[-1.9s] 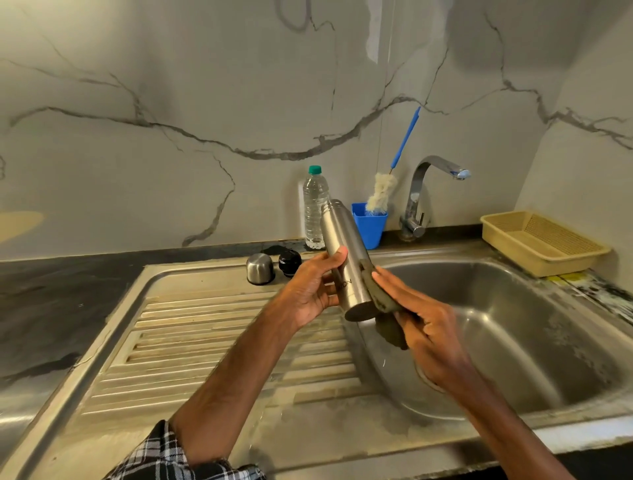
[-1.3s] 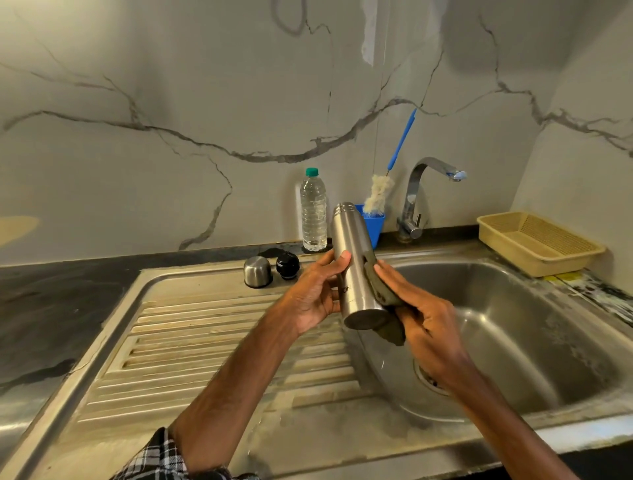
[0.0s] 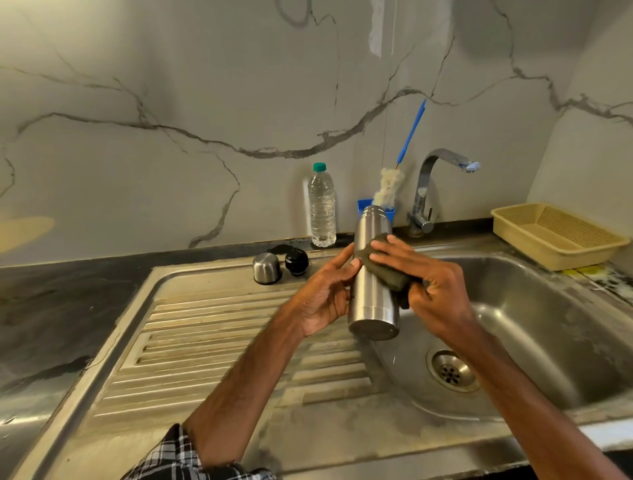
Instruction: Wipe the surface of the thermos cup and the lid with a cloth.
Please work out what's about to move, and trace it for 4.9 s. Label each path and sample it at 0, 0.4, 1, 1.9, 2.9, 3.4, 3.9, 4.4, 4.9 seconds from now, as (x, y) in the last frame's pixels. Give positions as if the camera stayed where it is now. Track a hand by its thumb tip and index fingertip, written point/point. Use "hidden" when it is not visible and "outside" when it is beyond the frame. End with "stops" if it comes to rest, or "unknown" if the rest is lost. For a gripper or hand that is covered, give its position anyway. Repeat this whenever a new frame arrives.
stainless steel thermos flask: (374, 273) (370, 272) (381, 279) (365, 282) (345, 263) (332, 256) (345, 246) (337, 246) (358, 255)
olive green cloth: (386, 270) (391, 259) (407, 237) (387, 267) (371, 292) (373, 297) (376, 287) (374, 292) (387, 281)
left hand: (367, 265)/(370, 245) (359, 265)/(369, 246) (367, 274)/(383, 263) (361, 266)/(369, 273) (339, 248)/(344, 257) (325, 239)/(323, 250) (346, 245)/(354, 256) (333, 241)/(337, 248) (354, 254)/(357, 258)
right hand: (411, 284)/(377, 250) (415, 274)/(384, 236) (417, 254)/(405, 208) (404, 276)/(380, 236) (389, 304)/(359, 269) (385, 299)/(367, 259) (385, 300)/(375, 264) (388, 295)/(367, 263) (403, 287)/(386, 242)

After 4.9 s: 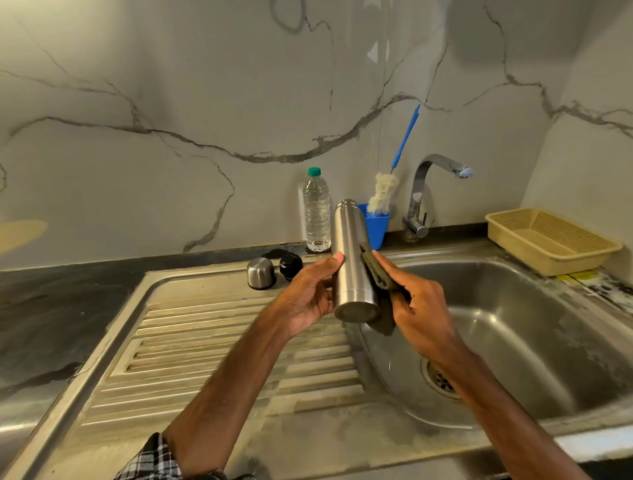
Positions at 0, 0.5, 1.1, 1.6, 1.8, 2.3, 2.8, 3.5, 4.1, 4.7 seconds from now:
stainless steel thermos flask: (352, 260) (358, 264) (380, 281) (380, 289) (385, 293) (386, 282) (381, 294) (370, 281) (356, 270) (334, 255)
olive green cloth: (380, 287) (378, 284) (409, 251) (400, 263) (427, 248) (421, 258) (413, 250) (390, 275) (380, 277) (371, 295)
left hand: (347, 260)/(351, 264) (357, 264)/(362, 264) (369, 278)/(380, 273) (371, 284)/(379, 264) (370, 289)/(380, 267) (368, 282)/(387, 269) (377, 283)/(385, 287) (364, 275)/(374, 272) (344, 260)/(353, 265) (328, 251)/(333, 256)
right hand: (396, 293)/(379, 248) (400, 302)/(372, 258) (416, 277)/(415, 225) (418, 284)/(394, 239) (432, 270)/(429, 220) (413, 275)/(413, 234) (424, 272)/(419, 223) (408, 295)/(386, 247) (388, 295)/(371, 249) (382, 300)/(363, 258)

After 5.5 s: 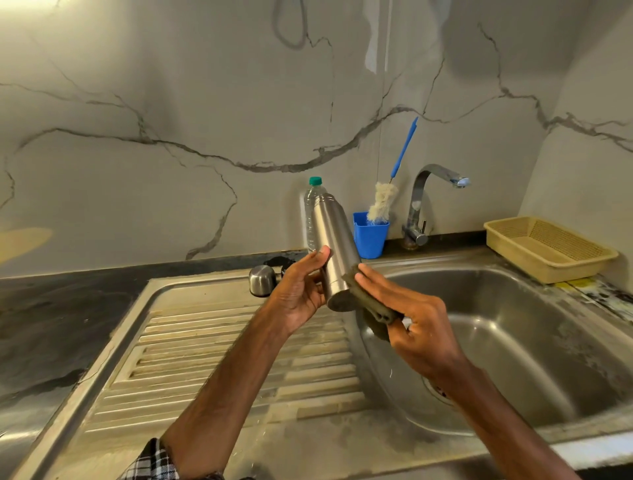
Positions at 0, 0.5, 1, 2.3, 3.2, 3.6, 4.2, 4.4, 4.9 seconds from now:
stainless steel thermos flask: (337, 251) (349, 260) (359, 269) (381, 303) (375, 301) (378, 307) (379, 308) (365, 291) (339, 268)
olive green cloth: (375, 306) (384, 299) (388, 289) (409, 268) (401, 279) (401, 279) (408, 268) (392, 289) (363, 306)
left hand: (337, 252)/(338, 253) (343, 261)/(348, 261) (353, 272)/(360, 263) (375, 301)/(375, 267) (376, 286)/(378, 299) (382, 293)/(383, 297) (383, 297)/(385, 297) (366, 278)/(367, 287) (336, 256)/(341, 268)
right hand: (384, 313)/(365, 272) (394, 303)/(380, 256) (397, 299)/(382, 256) (419, 281)/(403, 240) (416, 290)/(397, 247) (416, 293)/(393, 253) (420, 285)/(404, 241) (404, 300)/(382, 256) (374, 325)/(344, 291)

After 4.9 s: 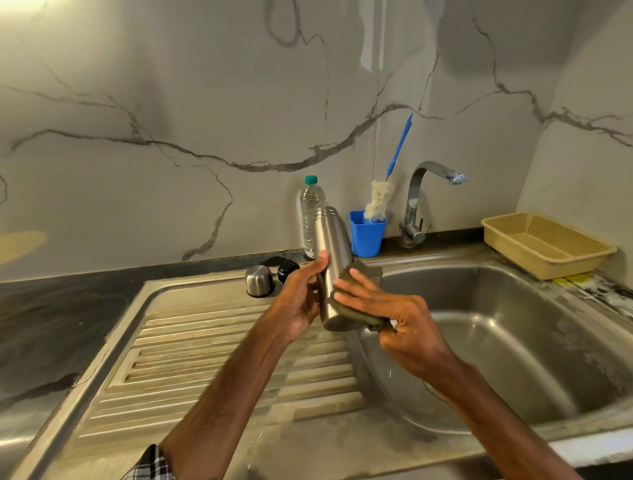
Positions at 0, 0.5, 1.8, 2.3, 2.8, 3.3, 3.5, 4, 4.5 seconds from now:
stainless steel thermos flask: (335, 267) (319, 261) (331, 259) (331, 260) (323, 258) (325, 255) (331, 256) (317, 252) (365, 261)
olive green cloth: (359, 305) (361, 317) (389, 288) (380, 262) (375, 263) (390, 289) (389, 300) (371, 315) (396, 309)
left hand: (332, 255)/(337, 267) (310, 250)/(315, 259) (326, 250)/(331, 254) (328, 246)/(337, 252) (332, 247)/(334, 250) (331, 244)/(331, 245) (336, 247)/(332, 247) (359, 267)/(302, 243) (395, 285)/(351, 244)
right hand: (371, 324)/(340, 290) (372, 316)/(351, 272) (390, 281)/(382, 245) (388, 284)/(391, 235) (371, 284)/(356, 247) (393, 275)/(388, 235) (401, 270)/(394, 247) (386, 290)/(372, 282) (404, 283)/(386, 280)

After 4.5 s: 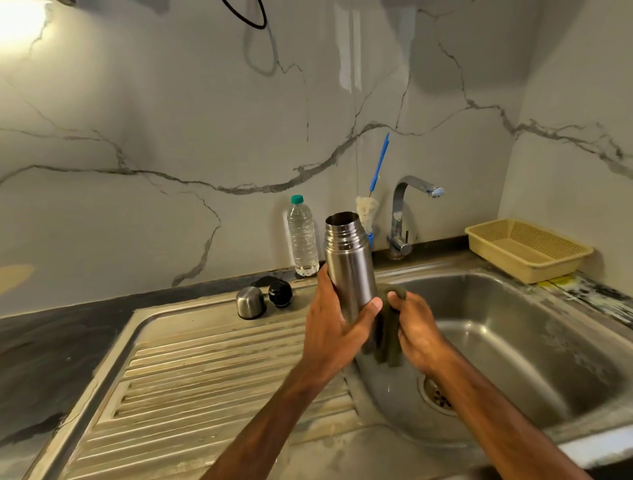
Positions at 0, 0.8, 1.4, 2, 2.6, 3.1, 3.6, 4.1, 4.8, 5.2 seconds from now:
stainless steel thermos flask: (351, 277) (366, 297) (337, 314) (320, 295) (326, 313) (319, 319) (309, 235) (308, 234) (315, 256) (313, 255)
olive green cloth: (386, 323) (406, 259) (380, 276) (385, 314) (392, 309) (400, 311) (374, 311) (380, 306) (379, 312) (378, 313)
left hand: (382, 300)/(337, 261) (381, 315)/(352, 251) (335, 351)/(348, 284) (329, 326)/(332, 259) (335, 338)/(345, 271) (327, 342)/(323, 276) (327, 238)/(294, 222) (326, 243)/(290, 222) (332, 265)/(300, 241) (330, 269)/(299, 247)
right hand: (392, 296)/(374, 295) (399, 261)/(399, 227) (375, 280)/(362, 276) (393, 283)/(382, 278) (391, 294)/(390, 283) (399, 280)/(392, 263) (376, 291)/(370, 284) (382, 291)/(381, 274) stops

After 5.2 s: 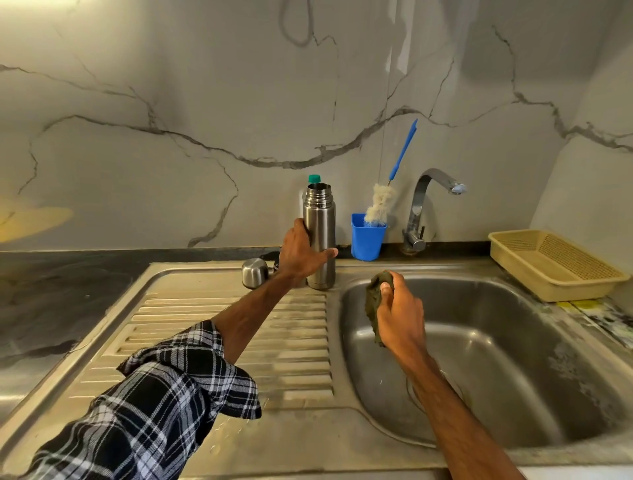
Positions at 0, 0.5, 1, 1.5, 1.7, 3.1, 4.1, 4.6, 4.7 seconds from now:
olive green cloth: (375, 304) (379, 305) (379, 299) (379, 310) (377, 315) (347, 316) (356, 322) (355, 324) (351, 324)
black thermos stopper lid: (277, 266) (287, 269) (301, 290) (312, 295) (309, 292) (291, 292) (297, 279) (301, 289) (296, 290)
left hand: (336, 253)/(309, 227) (293, 282)/(288, 258) (319, 296)/(312, 274) (340, 308)/(329, 287) (340, 307)/(334, 281) (330, 296)/(335, 286) (332, 288)/(331, 269) (333, 304)/(327, 276) (329, 305)/(324, 278)
right hand: (384, 283)/(388, 268) (391, 282)/(387, 282) (390, 275)/(384, 275) (386, 283)/(378, 287) (384, 288)/(378, 288) (360, 298)/(341, 265) (365, 298)/(355, 282) (356, 302)/(346, 293) (353, 299)/(344, 289)

